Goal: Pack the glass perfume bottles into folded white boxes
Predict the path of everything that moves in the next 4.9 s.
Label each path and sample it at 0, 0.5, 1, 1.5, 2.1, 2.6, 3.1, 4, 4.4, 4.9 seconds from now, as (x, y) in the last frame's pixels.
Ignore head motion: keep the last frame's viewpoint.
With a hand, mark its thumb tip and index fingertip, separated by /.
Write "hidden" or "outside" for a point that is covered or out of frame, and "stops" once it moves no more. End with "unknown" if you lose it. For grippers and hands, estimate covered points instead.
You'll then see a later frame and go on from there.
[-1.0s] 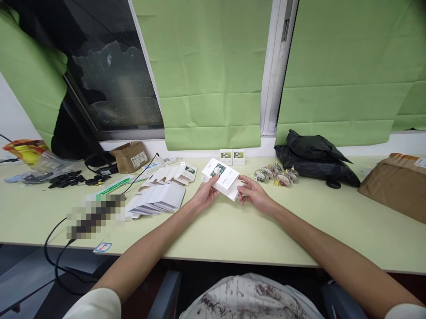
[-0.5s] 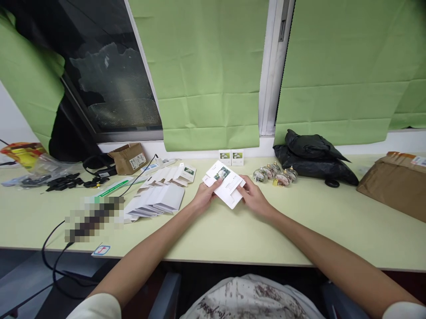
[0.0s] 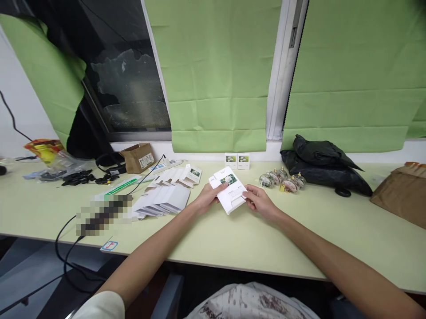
flat white box with green picture: (228, 189) (215, 174) (195, 175) (197, 175) stops
plain white flat box: (241, 195) (241, 195) (241, 195) (241, 195) (247, 196) (244, 205) (243, 203) (238, 196) (231, 176) (225, 185)
round glass perfume bottle: hidden hidden hidden hidden hidden (243, 195) (243, 192) (257, 188) hidden hidden
left hand: (227, 184)/(229, 186) (215, 171)/(210, 171) (198, 170)/(191, 168) (225, 175)/(221, 169) (241, 205)/(239, 191) (240, 215)/(237, 203) (240, 208)/(239, 197) (235, 206)/(236, 187) (223, 177)/(232, 180) (219, 184)/(215, 186)
right hand: (241, 191)/(242, 195) (243, 189)/(243, 191) (245, 190)/(244, 192) (259, 183)/(257, 185) (256, 189)/(252, 187) (247, 199)/(245, 194) (249, 194)/(248, 192) (258, 182)/(257, 175) (250, 186)/(247, 180) (245, 191)/(243, 187)

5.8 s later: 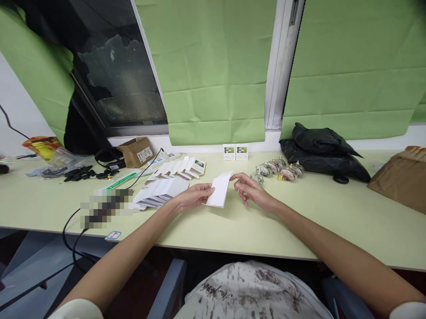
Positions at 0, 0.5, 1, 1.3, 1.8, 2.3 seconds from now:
plain white flat box: (219, 190) (221, 195) (196, 187) (183, 189) (180, 190) (185, 189)
left hand: (216, 190)/(219, 192) (217, 193)/(222, 194) (190, 183)/(187, 178) (175, 185)/(174, 177) (196, 190)/(201, 190) (240, 189)/(238, 176)
right hand: (237, 186)/(232, 182) (235, 188)/(235, 193) (235, 192)/(234, 197) (234, 194)/(233, 198) (241, 185)/(240, 190) (255, 173)/(258, 170)

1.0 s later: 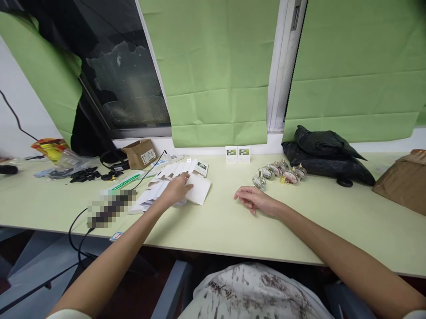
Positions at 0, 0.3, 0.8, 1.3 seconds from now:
plain white flat box: (198, 189) (185, 190) (183, 191) (187, 191)
left hand: (192, 185)/(190, 179) (178, 186)/(177, 178) (199, 192)/(204, 191) (242, 191)/(241, 178)
right hand: (237, 194)/(236, 199) (236, 196)/(235, 199) (243, 187)/(242, 192) (258, 175)/(260, 172)

